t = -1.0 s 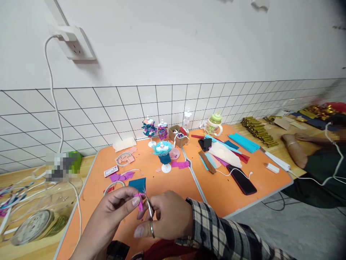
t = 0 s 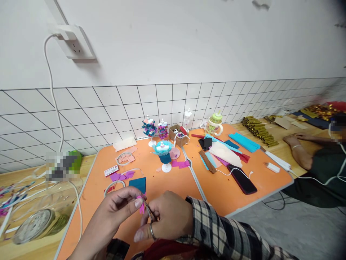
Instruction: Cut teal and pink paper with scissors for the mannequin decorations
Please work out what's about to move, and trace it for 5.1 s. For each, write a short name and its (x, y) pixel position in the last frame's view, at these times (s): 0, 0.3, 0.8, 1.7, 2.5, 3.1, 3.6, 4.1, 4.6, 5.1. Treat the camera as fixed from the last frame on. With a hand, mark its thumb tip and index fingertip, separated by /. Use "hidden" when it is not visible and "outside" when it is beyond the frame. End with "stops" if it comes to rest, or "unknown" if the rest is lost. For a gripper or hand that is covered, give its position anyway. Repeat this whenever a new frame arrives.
small metal scissors: (149, 212) (149, 212) (150, 211) (149, 210) (151, 211) (151, 212) (153, 205) (154, 203) (154, 202) (161, 190)
small pink paper piece: (142, 205) (142, 205) (142, 205) (143, 205) (141, 206) (142, 206) (139, 198) (143, 200) (140, 197) (143, 195)
left hand: (144, 199)/(142, 204) (144, 199)/(143, 204) (144, 200)/(143, 206) (145, 201)/(143, 206) (144, 201)/(142, 206) (144, 201)/(142, 207) (138, 194)/(138, 195) (146, 197)/(145, 200) (136, 198)/(143, 196) (144, 190)/(142, 196)
right hand: (128, 248)/(143, 235) (128, 249)/(144, 234) (129, 240)/(145, 239) (130, 249)/(145, 232) (132, 248)/(146, 238) (133, 245)/(147, 240) (135, 224)/(138, 214) (136, 231)/(146, 205) (138, 221)/(145, 203) (142, 201)/(146, 198)

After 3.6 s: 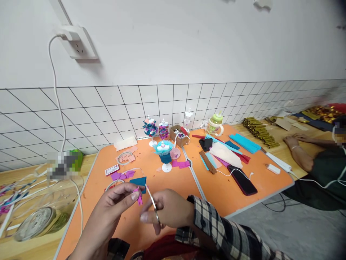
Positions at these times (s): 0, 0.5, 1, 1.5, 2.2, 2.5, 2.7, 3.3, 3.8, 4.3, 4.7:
small metal scissors: (154, 204) (155, 202) (155, 201) (161, 188) (161, 189) (162, 186) (160, 189) (162, 185) (168, 182) (164, 185) (165, 180)
small pink paper piece: (139, 196) (144, 198) (140, 196) (144, 193) (145, 197) (146, 195) (147, 199) (150, 195) (147, 193) (147, 193) (146, 183)
left hand: (139, 192)/(138, 194) (146, 196)/(145, 199) (136, 196)/(143, 194) (145, 189)/(143, 195) (148, 189)/(143, 199) (147, 189)/(143, 197) (149, 191)/(145, 201) (143, 196)/(151, 186) (145, 193)/(146, 197) (145, 193)/(148, 185) (150, 185)/(151, 186)
right hand: (135, 222)/(138, 212) (137, 229)/(146, 204) (138, 219)/(145, 202) (142, 199)/(147, 196) (142, 204)/(148, 201) (145, 198)/(148, 200) (143, 205)/(148, 202) (152, 194)/(155, 199) (151, 193)/(152, 191) (145, 196)/(153, 194) (147, 188)/(152, 189)

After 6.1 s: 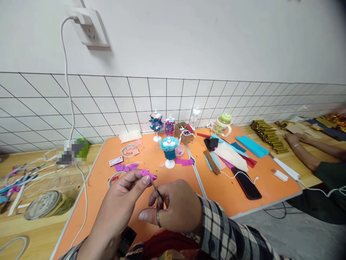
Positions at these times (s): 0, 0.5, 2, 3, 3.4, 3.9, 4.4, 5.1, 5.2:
small metal scissors: (157, 194) (157, 193) (158, 194) (157, 194) (159, 193) (159, 192) (158, 194) (172, 174) (171, 174)
small pink paper piece: (148, 175) (148, 174) (140, 173) (148, 174) (151, 175) (151, 175) (148, 177) stops
left hand: (150, 176)/(149, 179) (151, 175)/(150, 178) (144, 171)/(143, 174) (153, 173)/(154, 179) (155, 176)/(154, 181) (153, 174)/(153, 180) (153, 177)/(149, 182) stops
right hand: (139, 222)/(149, 208) (139, 216)/(148, 209) (140, 218)/(150, 208) (135, 220)/(150, 205) (136, 218)/(152, 205) (134, 217)/(151, 205) (132, 223)/(149, 206) (153, 180)/(157, 183) (153, 180)/(157, 184)

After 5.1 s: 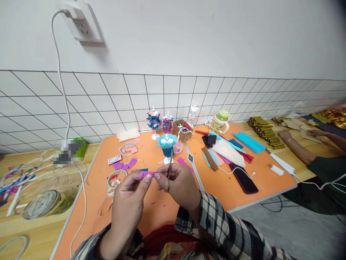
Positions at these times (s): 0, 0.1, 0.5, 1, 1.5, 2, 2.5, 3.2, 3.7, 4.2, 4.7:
small metal scissors: (169, 170) (168, 170) (170, 170) (157, 187) stops
right hand: (150, 177)/(155, 180) (151, 176)/(155, 180) (150, 175)/(156, 178) (140, 211)/(150, 197) (139, 213)/(152, 200) (135, 214)/(153, 201) (135, 212)/(153, 201) (135, 211)/(154, 200) (135, 213)/(153, 197) (136, 207)/(154, 197) (136, 212)/(153, 198)

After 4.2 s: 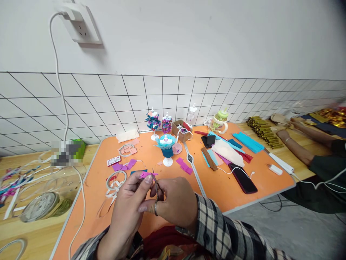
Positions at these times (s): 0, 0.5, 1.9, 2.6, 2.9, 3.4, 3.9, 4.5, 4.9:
small metal scissors: (157, 187) (156, 188) (168, 199) (166, 195) (166, 194) (166, 194) (166, 197) (166, 201) (167, 205)
small pink paper piece: (147, 175) (148, 175) (149, 178) (149, 176) (147, 174) (146, 177) (146, 177) (147, 180) (146, 183)
left hand: (152, 176)/(151, 183) (152, 176)/(151, 181) (155, 180)/(149, 187) (152, 176)/(147, 185) (152, 174)/(143, 183) (151, 178)/(142, 186) (151, 176)/(142, 185) (151, 182)/(146, 188) (151, 188)/(142, 192)
right hand: (134, 208)/(153, 199) (135, 214)/(152, 199) (153, 240)/(174, 226) (153, 240)/(166, 224) (152, 236)/(165, 217) (160, 233)/(163, 216) (152, 238)/(161, 222) (154, 247)/(158, 230) (156, 258)/(164, 232)

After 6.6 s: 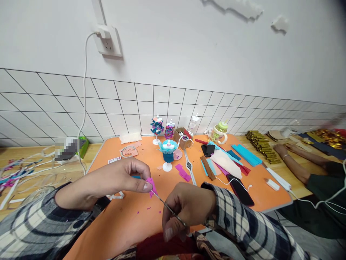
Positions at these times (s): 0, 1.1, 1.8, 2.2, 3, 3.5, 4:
small metal scissors: (169, 208) (173, 199) (168, 180) (159, 201) (170, 186) (170, 177) (170, 181)
left hand: (155, 192)/(145, 194) (150, 180)/(154, 183) (158, 185)/(156, 191) (157, 182)/(155, 187) (155, 182)/(153, 182) (159, 186)/(159, 189) (137, 198)/(156, 192)
right hand: (160, 249)/(166, 240) (180, 213)/(184, 243) (158, 184)/(154, 179) (155, 182)/(154, 187) (154, 194)/(163, 187) (161, 184)/(158, 186) (156, 188)/(156, 188)

